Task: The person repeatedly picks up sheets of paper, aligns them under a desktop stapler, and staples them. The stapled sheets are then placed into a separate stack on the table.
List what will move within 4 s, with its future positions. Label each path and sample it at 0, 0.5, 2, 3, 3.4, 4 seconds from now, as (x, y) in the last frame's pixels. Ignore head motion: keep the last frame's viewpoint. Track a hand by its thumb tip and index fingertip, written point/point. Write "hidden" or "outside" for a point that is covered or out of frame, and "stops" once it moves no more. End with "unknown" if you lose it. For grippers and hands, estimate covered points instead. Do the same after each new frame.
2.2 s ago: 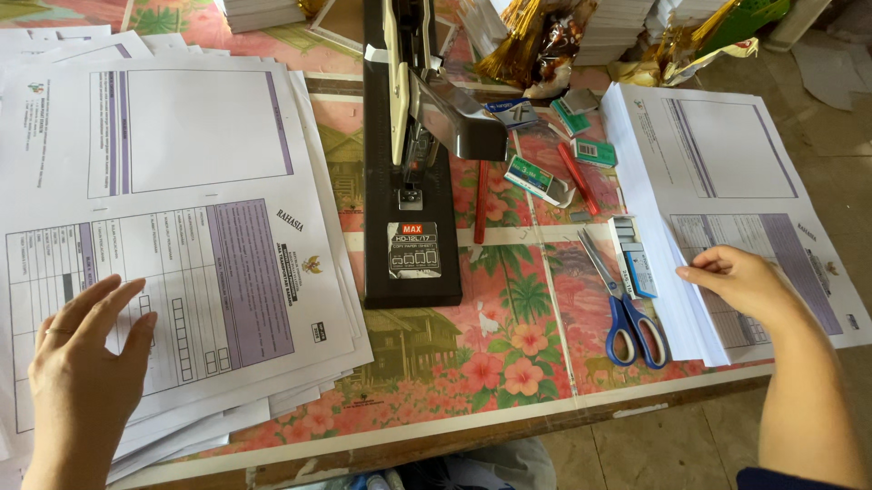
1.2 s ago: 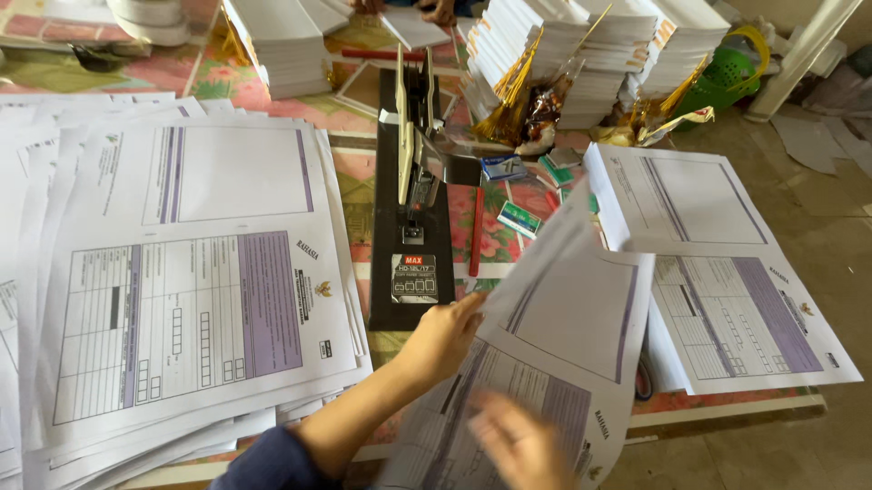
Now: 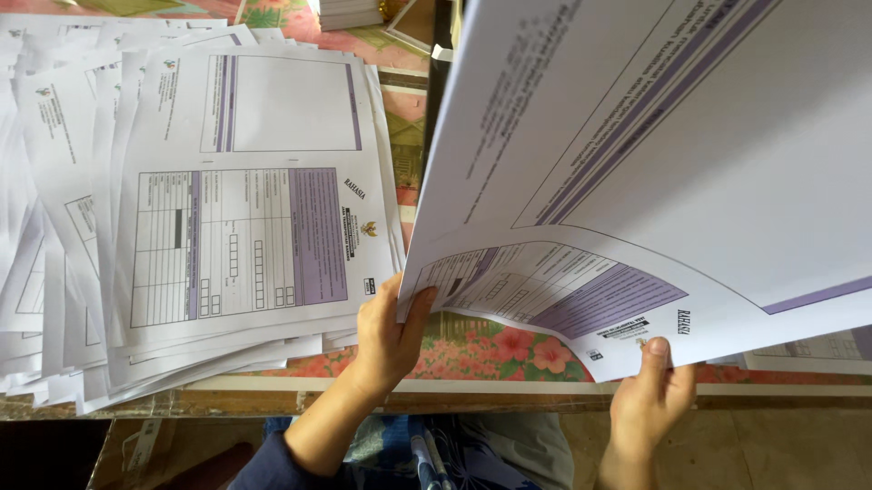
white and purple printed form set: (599, 225) (301, 249) (490, 194) (487, 199) (428, 185) (411, 186)
black and cream heavy-duty stapler: (475, 107) (475, 107) (475, 107) (465, 85) stops
left hand: (425, 304)/(415, 280) (204, 357)/(206, 341) (416, 223)/(422, 209) (421, 224)/(424, 199) (351, 217)/(359, 189) (332, 215)/(341, 187)
right hand: (665, 351)/(671, 337) (445, 304)/(437, 301) (586, 251)/(582, 245) (415, 159)/(414, 145) (416, 96)/(417, 97) (418, 156)/(419, 123)

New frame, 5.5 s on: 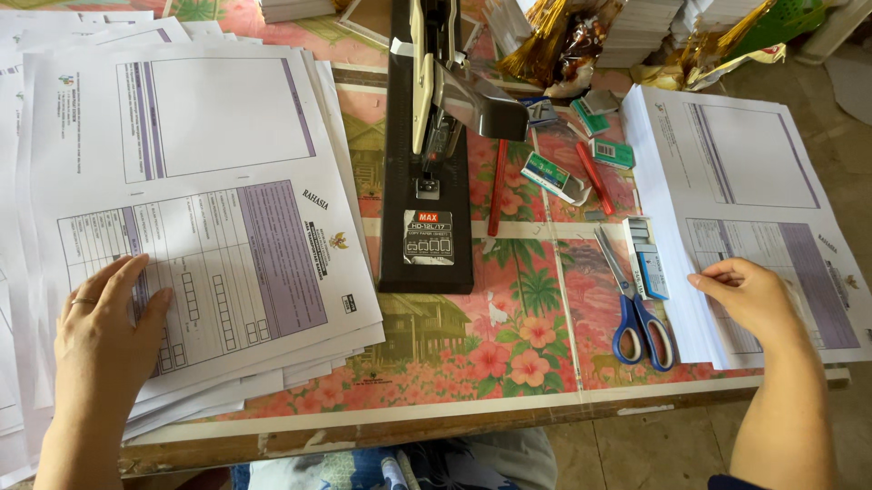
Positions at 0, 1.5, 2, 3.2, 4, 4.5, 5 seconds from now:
white and purple printed form set: (749, 220) (721, 200) (752, 228) (569, 254) (600, 203) (600, 194) (516, 162)
left hand: (163, 301)/(144, 267) (168, 304)/(154, 276) (165, 307)/(152, 277) (430, 306)/(418, 286) (411, 267)/(377, 234) (405, 288)/(387, 269) (302, 308)/(288, 306)
right hand: (695, 287)/(703, 289) (714, 296)/(714, 288) (727, 304)/(722, 307) (682, 307)/(697, 280) (717, 298)/(751, 266) (689, 308)/(710, 282) (600, 308)/(604, 284)

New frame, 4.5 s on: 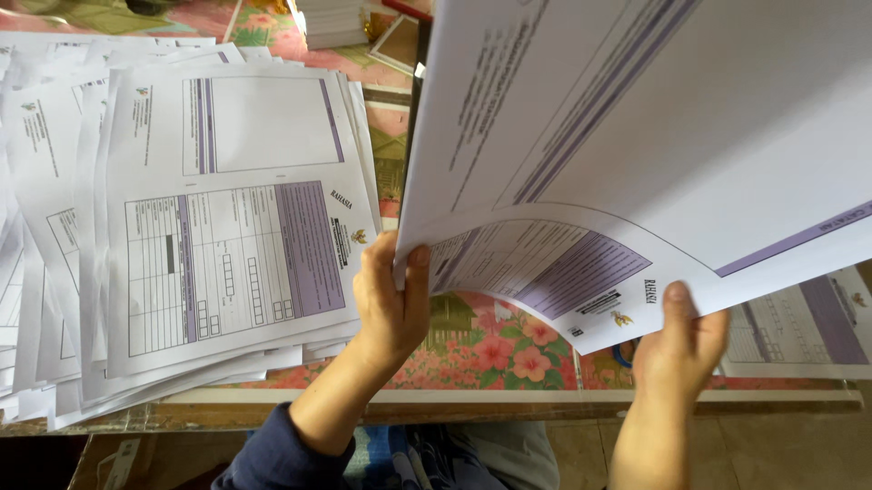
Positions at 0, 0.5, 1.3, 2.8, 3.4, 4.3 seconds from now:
white and purple printed form set: (593, 191) (521, 164) (406, 263) (477, 217) (466, 212) (450, 219)
black and cream heavy-duty stapler: (441, 107) (441, 107) (441, 107) (441, 107) (441, 107) (421, 87)
left hand: (420, 264)/(405, 248) (328, 289)/(315, 288) (294, 316)/(302, 306) (396, 243)/(398, 218) (391, 242)/(398, 223) (384, 241)/(385, 229)
right hand: (677, 298)/(699, 277) (595, 296)/(600, 277) (494, 291)/(496, 282) (563, 247)/(564, 237) (591, 170)/(592, 161) (390, 110)/(411, 94)

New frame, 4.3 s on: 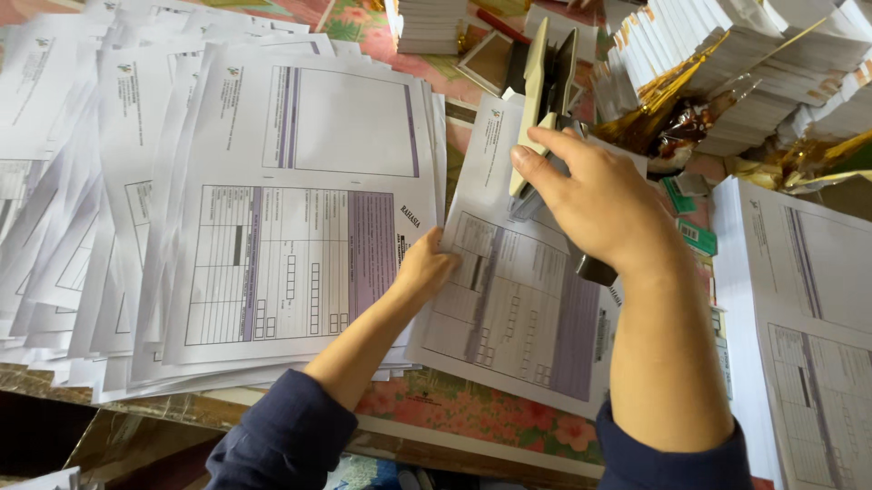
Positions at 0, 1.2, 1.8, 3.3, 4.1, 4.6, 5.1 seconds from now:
white and purple printed form set: (518, 259) (474, 242) (321, 205) (304, 207) stops
white and purple printed form set: (811, 327) (811, 327) (811, 327) (598, 379) (576, 301) (645, 256) (651, 270)
black and cream heavy-duty stapler: (545, 136) (550, 149) (572, 164) stops
left hand: (449, 270)/(450, 256) (396, 249)/(383, 230) (224, 219)/(173, 185) (562, 317)/(548, 311) (475, 333)/(461, 315) (489, 314)/(461, 264) (471, 302)/(446, 269)
right hand: (519, 162)/(532, 140) (513, 189)/(513, 175) (742, 381)/(795, 374) (510, 444)/(506, 443) (749, 415)/(774, 368) (787, 415)/(846, 361) (822, 405)/(821, 387)

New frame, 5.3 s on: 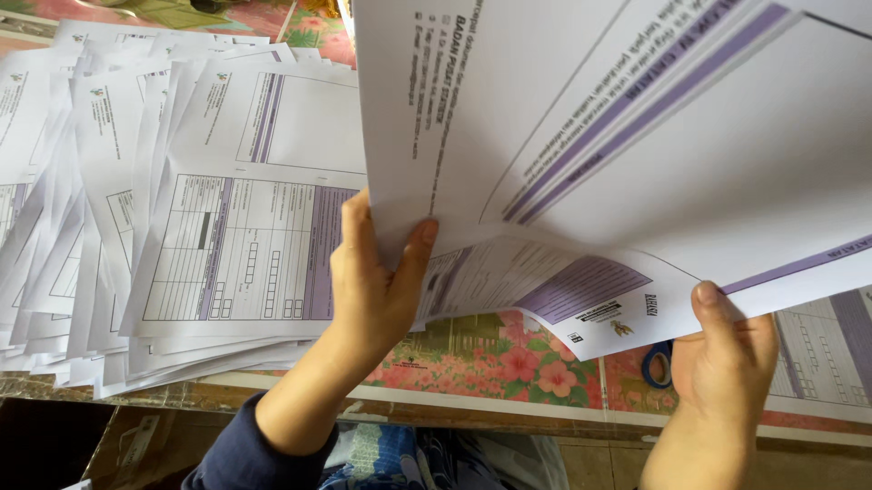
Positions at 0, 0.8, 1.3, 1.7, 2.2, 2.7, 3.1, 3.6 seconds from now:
white and purple printed form set: (586, 191) (605, 188) (580, 184) (324, 249) (449, 260) (509, 230) stops
left hand: (420, 237)/(389, 206) (420, 262)/(410, 242) (391, 282)/(382, 274) (220, 344)/(226, 336) (357, 289)/(360, 275) (435, 238)/(418, 197) (434, 240)/(443, 223) (436, 241)/(444, 225)
right hand: (709, 299)/(733, 359) (690, 311)/(694, 294) (634, 320)/(639, 300) (470, 303)/(462, 307) (543, 297)/(542, 292) (600, 264)/(600, 259) stops

